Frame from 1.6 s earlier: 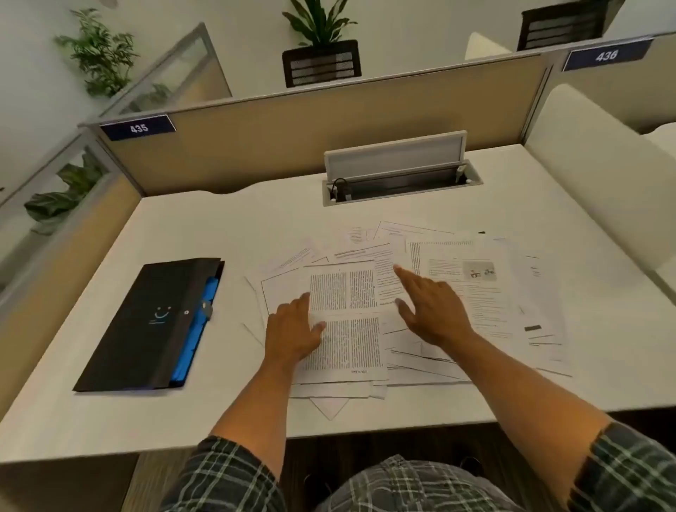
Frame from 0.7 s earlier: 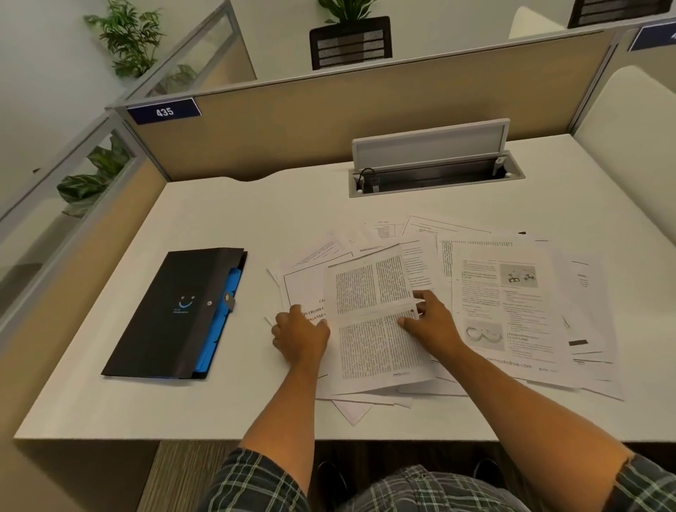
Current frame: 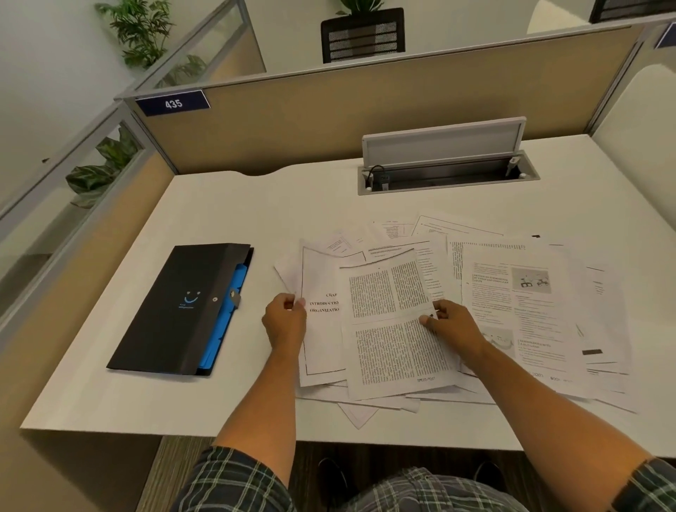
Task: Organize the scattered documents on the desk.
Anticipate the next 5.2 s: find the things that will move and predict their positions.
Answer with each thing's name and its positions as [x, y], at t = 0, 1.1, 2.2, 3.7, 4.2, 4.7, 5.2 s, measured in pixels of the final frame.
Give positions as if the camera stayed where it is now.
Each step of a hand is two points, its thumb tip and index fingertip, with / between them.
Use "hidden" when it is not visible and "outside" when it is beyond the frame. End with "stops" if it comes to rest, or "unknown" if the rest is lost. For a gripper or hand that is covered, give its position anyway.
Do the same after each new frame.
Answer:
stack of printed papers: [394, 322] [385, 315] [384, 331] [355, 247] [349, 287] [366, 319] [382, 304]
sheet with two gray photos: [520, 314] [522, 303] [421, 286] [354, 247] [350, 286] [358, 317] hidden
hole-punched text sheet: [433, 274] [433, 274] [433, 274] [433, 274] [430, 276] [413, 226] [406, 291]
left hand: [300, 301]/[298, 302] [361, 312]/[354, 302] [365, 279]/[377, 289] [339, 258]/[332, 252] [329, 286]/[323, 277] [346, 282]/[343, 271] [363, 264]/[370, 267]
right hand: [422, 319]/[423, 311] [456, 325]/[499, 300] [392, 312]/[392, 289] [435, 300]/[476, 297] [457, 287]/[465, 292] [452, 254]/[452, 253] [425, 277]/[426, 276]

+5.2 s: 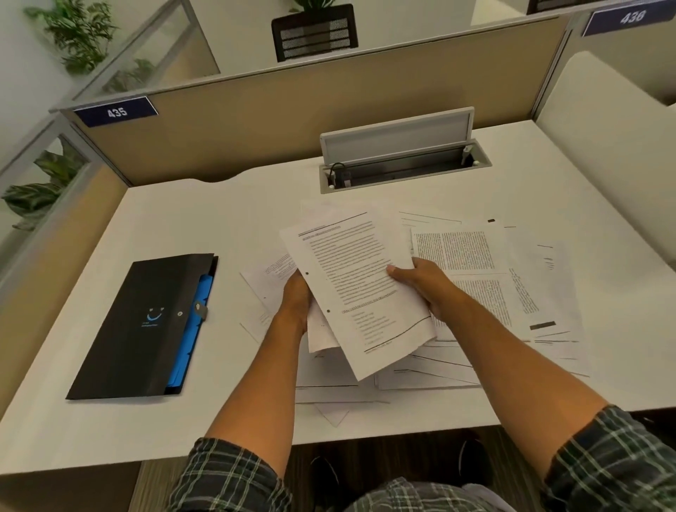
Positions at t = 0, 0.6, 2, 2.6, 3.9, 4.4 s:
stack of printed papers: [349, 301] [362, 281] [356, 290] [365, 230] [344, 287] [347, 284]
sheet with dense text blocks: [463, 277] [466, 279] [357, 281] [365, 230] [339, 281] [342, 281]
sheets with short paragraphs: hidden hidden [445, 312] [445, 312] [443, 299] [456, 256]
left hand: [326, 264]/[333, 265] [336, 279]/[330, 264] [334, 281]/[334, 269] [332, 244]/[310, 209] [317, 293]/[311, 286] [319, 289]/[313, 281]
right hand: [387, 270]/[389, 269] [415, 260]/[413, 270] [376, 267]/[378, 257] [396, 223]/[398, 210] [469, 292]/[493, 288] [505, 224]/[503, 228]

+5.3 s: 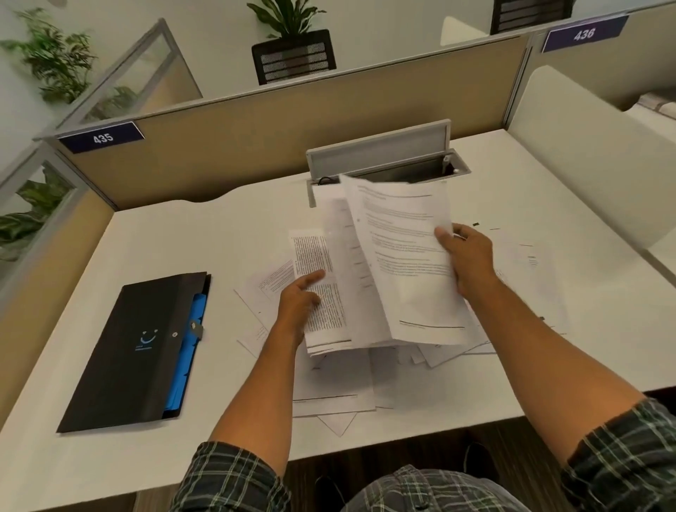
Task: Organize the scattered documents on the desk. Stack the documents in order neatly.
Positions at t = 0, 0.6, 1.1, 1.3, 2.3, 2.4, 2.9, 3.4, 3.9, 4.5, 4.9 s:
stack of printed papers: [336, 292] [365, 287] [359, 251] [339, 229] [311, 289] [314, 291] [328, 296] [341, 301] [336, 301] [357, 294] [351, 290]
sheets with short paragraphs: [407, 262] [365, 288] [359, 253] [339, 231] [310, 288] [312, 289] [324, 296] hidden hidden hidden hidden
stamped text sheet: hidden [446, 306] [446, 306] [446, 306] [433, 290] [429, 291] [411, 269] [334, 291] [332, 303] [358, 292] [347, 283]
left hand: [317, 306]/[325, 274] [340, 280]/[342, 273] [327, 259]/[292, 230] [319, 259]/[307, 240] [294, 295]/[271, 278] [293, 297]/[250, 271] [298, 306]/[306, 287] [313, 276]/[320, 280] [314, 287]/[313, 287] [313, 271]/[317, 282] [319, 264]/[326, 268]
right hand: [437, 230]/[440, 227] [383, 270]/[396, 266] [386, 246]/[391, 231] [378, 248]/[382, 227] [393, 324]/[404, 301] [392, 327]/[401, 309] [395, 274]/[400, 280] [313, 304]/[323, 305] [381, 278]/[393, 292] [390, 268]/[389, 273] [377, 268]/[368, 270]

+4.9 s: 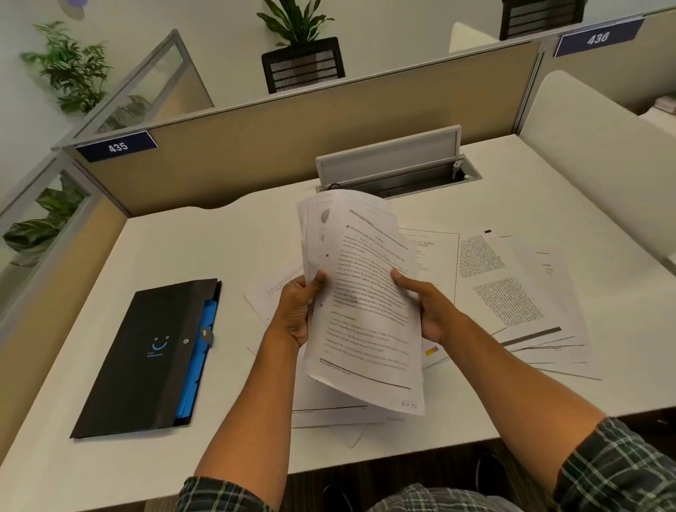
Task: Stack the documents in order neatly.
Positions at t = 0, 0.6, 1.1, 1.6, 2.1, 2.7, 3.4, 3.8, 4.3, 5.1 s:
stack of printed papers: [362, 299] [347, 231] [362, 288] [342, 298] [343, 311] [331, 291] [389, 280] [397, 237] [405, 265] [424, 274]
stamped text sheet: [364, 299] [347, 232] [362, 294] [343, 299] [343, 311] [331, 291] hidden hidden hidden hidden
bordered resume sheet: [433, 264] [433, 264] [433, 264] [433, 264] [418, 271] [394, 219] [396, 275] [403, 242] [422, 277] [425, 276]
mostly blank sheet with one paragraph: [272, 296] [272, 296] [272, 296] [272, 296] [272, 296] [272, 296] [272, 296] [272, 296] [272, 296] [315, 310]
left hand: [331, 273]/[337, 276] [322, 266]/[299, 238] [341, 293]/[331, 272] [315, 301]/[307, 298] [312, 314]/[311, 315] [313, 293]/[302, 286] [339, 275]/[355, 284] [373, 273]/[361, 256] [331, 301]/[310, 300] [318, 324]/[271, 334]
right hand: [389, 277]/[379, 279] [382, 242]/[386, 222] [380, 280]/[383, 268] [414, 319]/[462, 308] [436, 301]/[440, 303] [436, 263]/[436, 266] [409, 277]/[414, 258] [418, 247]/[428, 228] [430, 275]/[434, 269] [448, 282]/[454, 277]

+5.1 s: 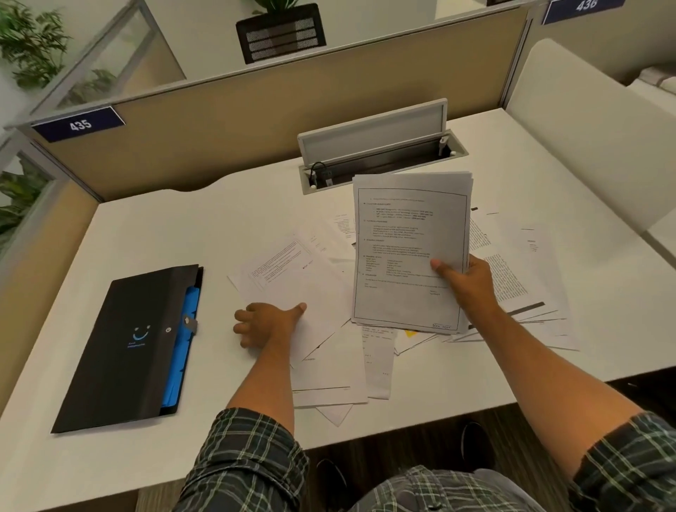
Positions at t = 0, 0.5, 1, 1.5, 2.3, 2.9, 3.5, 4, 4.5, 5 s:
stack of printed papers: [411, 253] [410, 257] [411, 264] [408, 258] [355, 227] [374, 236] [426, 206] [359, 233] [362, 230] [373, 252]
bordered resume sheet: [411, 253] [402, 252] [398, 257] [388, 261] hidden hidden hidden hidden hidden hidden
mostly blank sheet with one paragraph: [296, 293] [295, 282] [289, 258] [288, 247] [293, 261] [338, 244] [408, 204] hidden hidden hidden
sheet with seed illustrations: [333, 364] [333, 364] [333, 364] [333, 364] [333, 364] [307, 334] [289, 276] [341, 227] [356, 226] [371, 249]
left hand: [305, 307]/[257, 319] [294, 298]/[252, 291] [257, 268]/[254, 267] [284, 249]/[282, 241] [301, 243]/[301, 228] [312, 321]/[271, 308] [277, 270]/[272, 264] [309, 220]/[301, 221] [328, 225]/[315, 218] [346, 282]/[328, 267]
right hand: [435, 260]/[440, 255] [434, 261]/[440, 257] [435, 267]/[442, 263] [421, 265]/[428, 257] [374, 244]/[381, 222] [397, 251]/[404, 244] [440, 224]/[446, 216] [391, 246]/[393, 234] [412, 214]/[392, 212] [400, 265]/[401, 257]

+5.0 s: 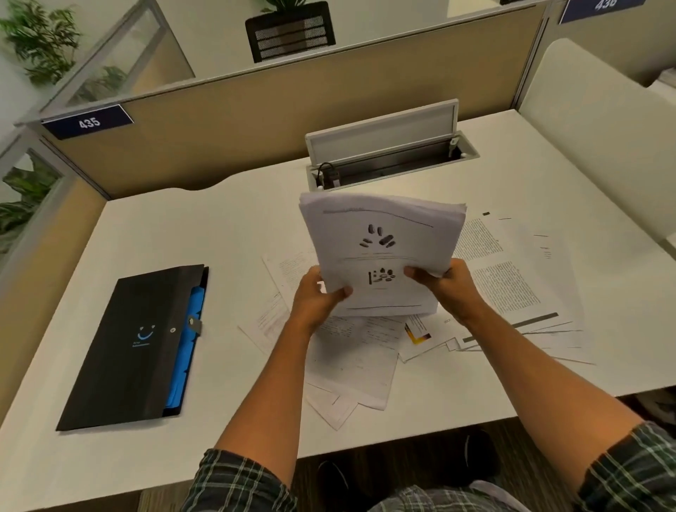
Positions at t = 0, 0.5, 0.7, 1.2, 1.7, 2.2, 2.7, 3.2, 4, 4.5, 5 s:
stack of printed papers: [380, 257] [428, 226] [431, 229] [464, 221] [448, 224] [366, 237] [373, 263] [411, 249] [425, 245] [428, 245] [431, 242]
sheet with seed illustrations: [380, 257] [428, 227] [431, 230] [465, 222] [448, 225] hidden hidden hidden hidden hidden hidden
gray exam question sheet: [357, 350] [361, 335] [361, 335] [345, 303] [338, 247] [357, 250] [368, 279] [405, 261] [417, 254] [416, 258] [421, 256]
faint two-column printed sheet: [294, 274] [294, 274] [294, 274] [294, 274] [294, 274] [294, 274] [294, 274] [294, 274] [315, 297] [315, 301] [322, 305]
left hand: [353, 287]/[334, 270] [352, 319]/[313, 302] [350, 318]/[314, 302] [320, 279]/[316, 278] [307, 242]/[311, 234] [339, 248]/[330, 241] [343, 268]/[334, 256] [339, 312]/[283, 311] [324, 302]/[285, 304] [322, 306]/[288, 298] [303, 307]/[299, 306]
right hand: [408, 270]/[410, 262] [448, 247]/[453, 250] [452, 248]/[457, 250] [480, 240]/[487, 239] [460, 243]/[467, 240] [404, 239]/[401, 248] [397, 269]/[403, 253] [434, 256]/[439, 252] [444, 253]/[449, 247] [446, 253]/[452, 247] [451, 251]/[456, 246]

